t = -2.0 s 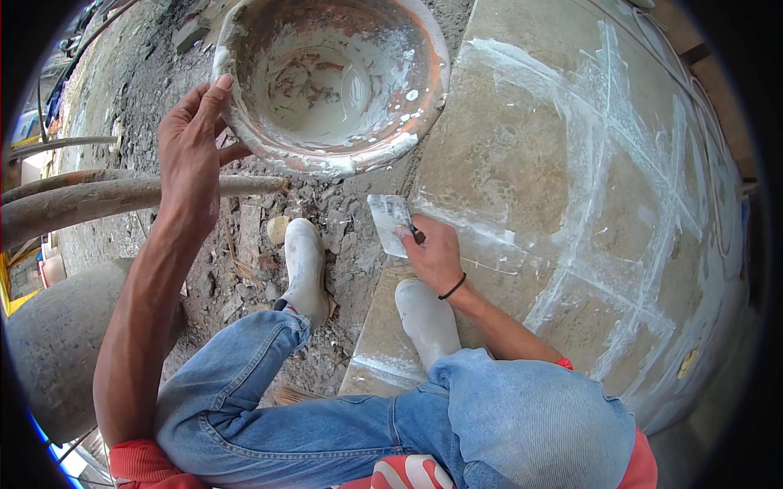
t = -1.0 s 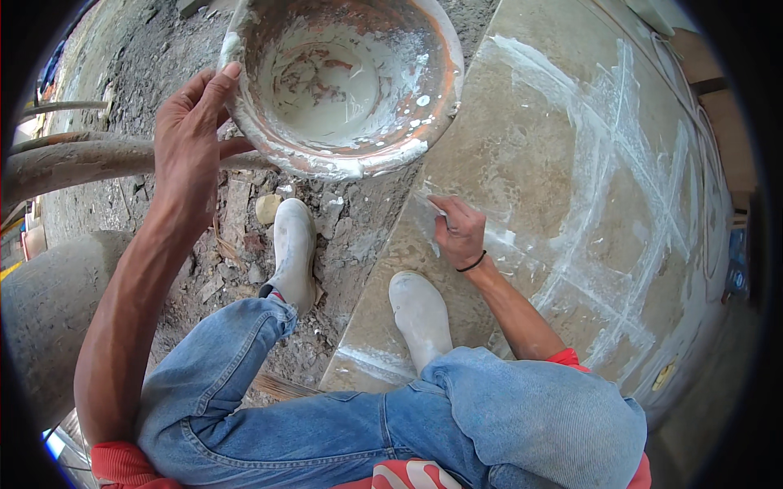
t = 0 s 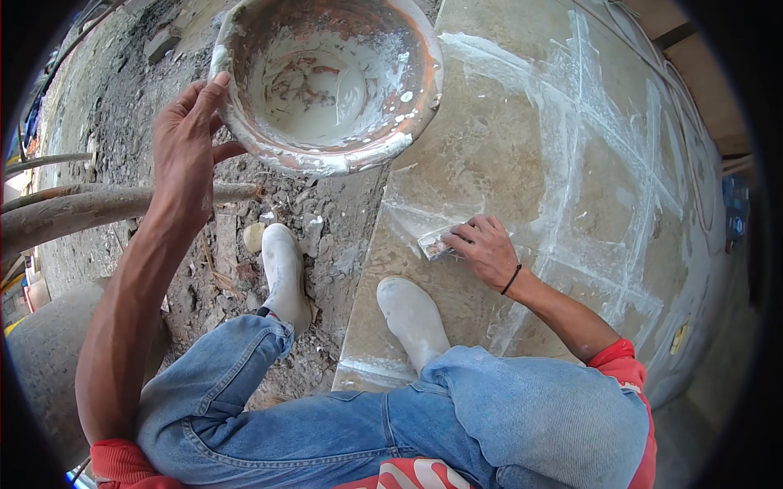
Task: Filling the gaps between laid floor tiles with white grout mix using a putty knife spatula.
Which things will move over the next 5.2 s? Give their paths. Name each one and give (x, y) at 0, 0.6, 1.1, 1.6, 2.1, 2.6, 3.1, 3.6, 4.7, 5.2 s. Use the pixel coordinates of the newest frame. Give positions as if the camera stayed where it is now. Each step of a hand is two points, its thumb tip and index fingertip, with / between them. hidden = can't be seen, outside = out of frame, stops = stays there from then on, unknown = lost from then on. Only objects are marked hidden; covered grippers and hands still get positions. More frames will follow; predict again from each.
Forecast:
grout-stained orange basin: (327, 76) (356, 73) (369, 78) (425, 103) (460, 123) (462, 129) (450, 115) (447, 111) (436, 114) (439, 113)
wide metal putty knife: (437, 242) (455, 221) (456, 261) (471, 139) (414, 124) (420, 123) (551, 237) (539, 242) (534, 233) (523, 247)
left hand: (228, 77)/(240, 83) (251, 70)/(262, 76) (263, 69)/(274, 78) (359, 90)/(359, 90) (404, 124)/(401, 113) (407, 131)/(404, 109) (382, 96)/(379, 109) (376, 90)/(373, 105) (360, 95)/(364, 104) (367, 95)/(366, 106)
right hand: (464, 247)/(453, 239) (472, 246)/(468, 228) (482, 272)/(475, 253) (503, 168)/(495, 150) (419, 144)/(420, 142) (413, 133)/(411, 135) (549, 250)/(549, 244) (546, 265)/(548, 250) (538, 254)/(544, 247) (544, 259)/(542, 249)

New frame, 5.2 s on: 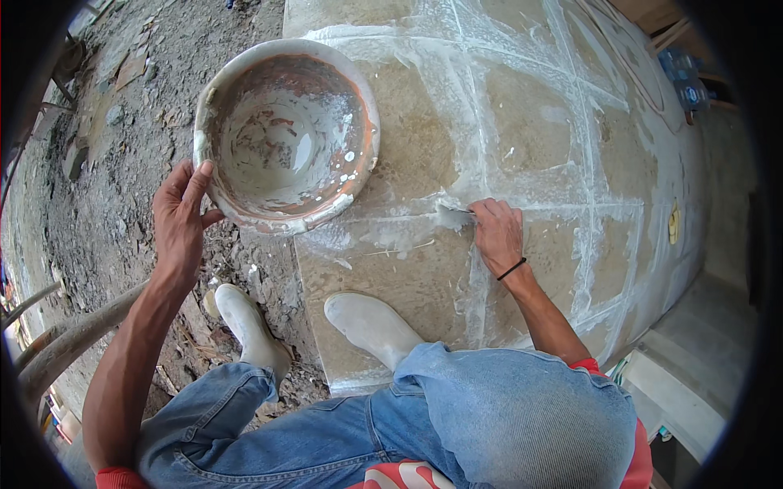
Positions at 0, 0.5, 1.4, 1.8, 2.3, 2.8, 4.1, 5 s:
grout-stained orange basin: (286, 136) (287, 135) (241, 104) (170, 110) (199, 118) (228, 96) (218, 32) outside
wide metal putty knife: (455, 215) (442, 216) (376, 230) (438, 226) (357, 243) (511, 180) (530, 209) (498, 225)
left hand: (209, 162)/(219, 168) (209, 160)/(221, 162) (154, 148)/(168, 148) (97, 171)/(110, 163) (120, 173)/(133, 171) (137, 147)/(149, 142) (116, 78)/(129, 76) (136, 2)/(157, 1)
right hand: (482, 219)/(476, 210) (452, 229)/(456, 221) (380, 236)/(389, 236) (438, 233)/(441, 237) (375, 247)/(380, 248) (529, 198)/(520, 182) (527, 221)/(525, 213) (506, 241)/(500, 227)

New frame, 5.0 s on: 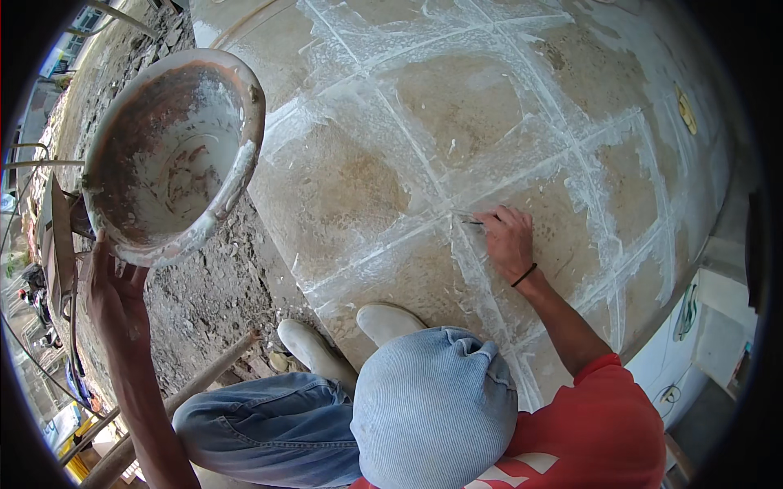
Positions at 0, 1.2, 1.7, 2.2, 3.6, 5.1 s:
grout-stained orange basin: (174, 156) (269, 72) (297, 58) (249, 87) (298, 94) (295, 98)
wide metal putty knife: (472, 221) (478, 216) (476, 206) (544, 164) (481, 184) (426, 135)
left hand: (99, 245)/(110, 224) (208, 111)/(223, 105) (235, 83)/(248, 80) (191, 139)/(203, 132) (251, 112)/(260, 107) (247, 119)/(255, 113)
right hand: (486, 233)/(475, 222) (483, 230)/(486, 222) (484, 220)/(489, 211) (547, 182)/(547, 174) (493, 178)/(498, 166) (453, 138)/(439, 131)

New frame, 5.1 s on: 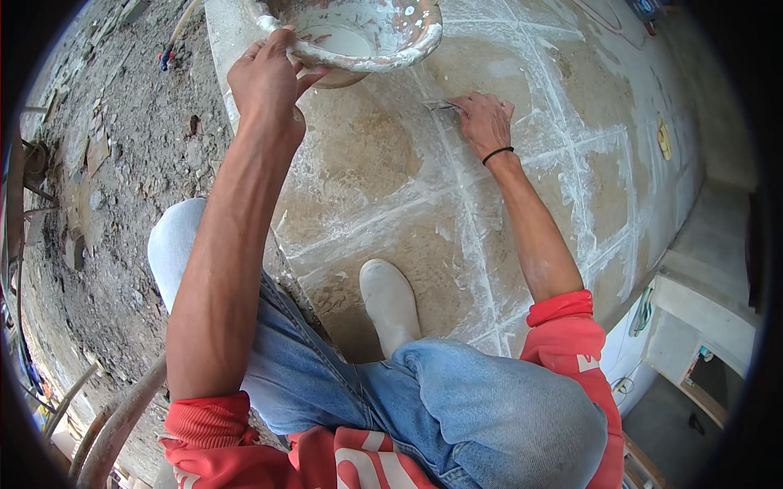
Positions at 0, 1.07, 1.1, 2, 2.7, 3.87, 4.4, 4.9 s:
grout-stained orange basin: (345, 27) (355, 27) (355, 27) (345, 19) (355, 23) (326, 23) (319, 25) (318, 16)
wide metal putty knife: (440, 105) (434, 153) (432, 155) (488, 226) (489, 224) (477, 227) (491, 310) (461, 283)
left hand: (289, 32)/(289, 35) (296, 32)/(299, 39) (296, 32)/(298, 39) (268, 39)/(271, 45) (276, 42)/(277, 44) (247, 51)/(255, 51) (235, 53)/(239, 52) (240, 47)/(243, 43)
right hand: (467, 113)/(454, 104) (466, 161)/(451, 148) (464, 163)/(448, 151) (487, 238)/(486, 227) (489, 225)/(484, 228) (481, 230)/(481, 222) (486, 312)/(483, 314) (461, 288)/(458, 291)

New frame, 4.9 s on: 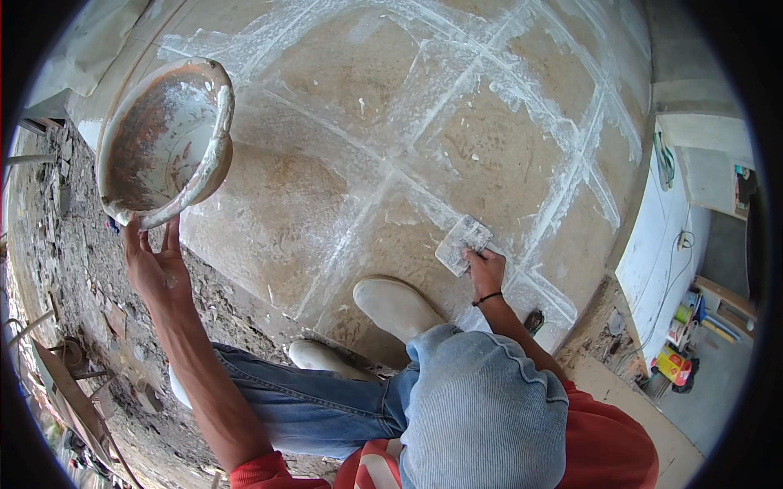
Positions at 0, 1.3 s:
wide metal putty knife: (462, 244) (416, 200)
right hand: (465, 250)/(464, 253) (420, 204)/(417, 199)

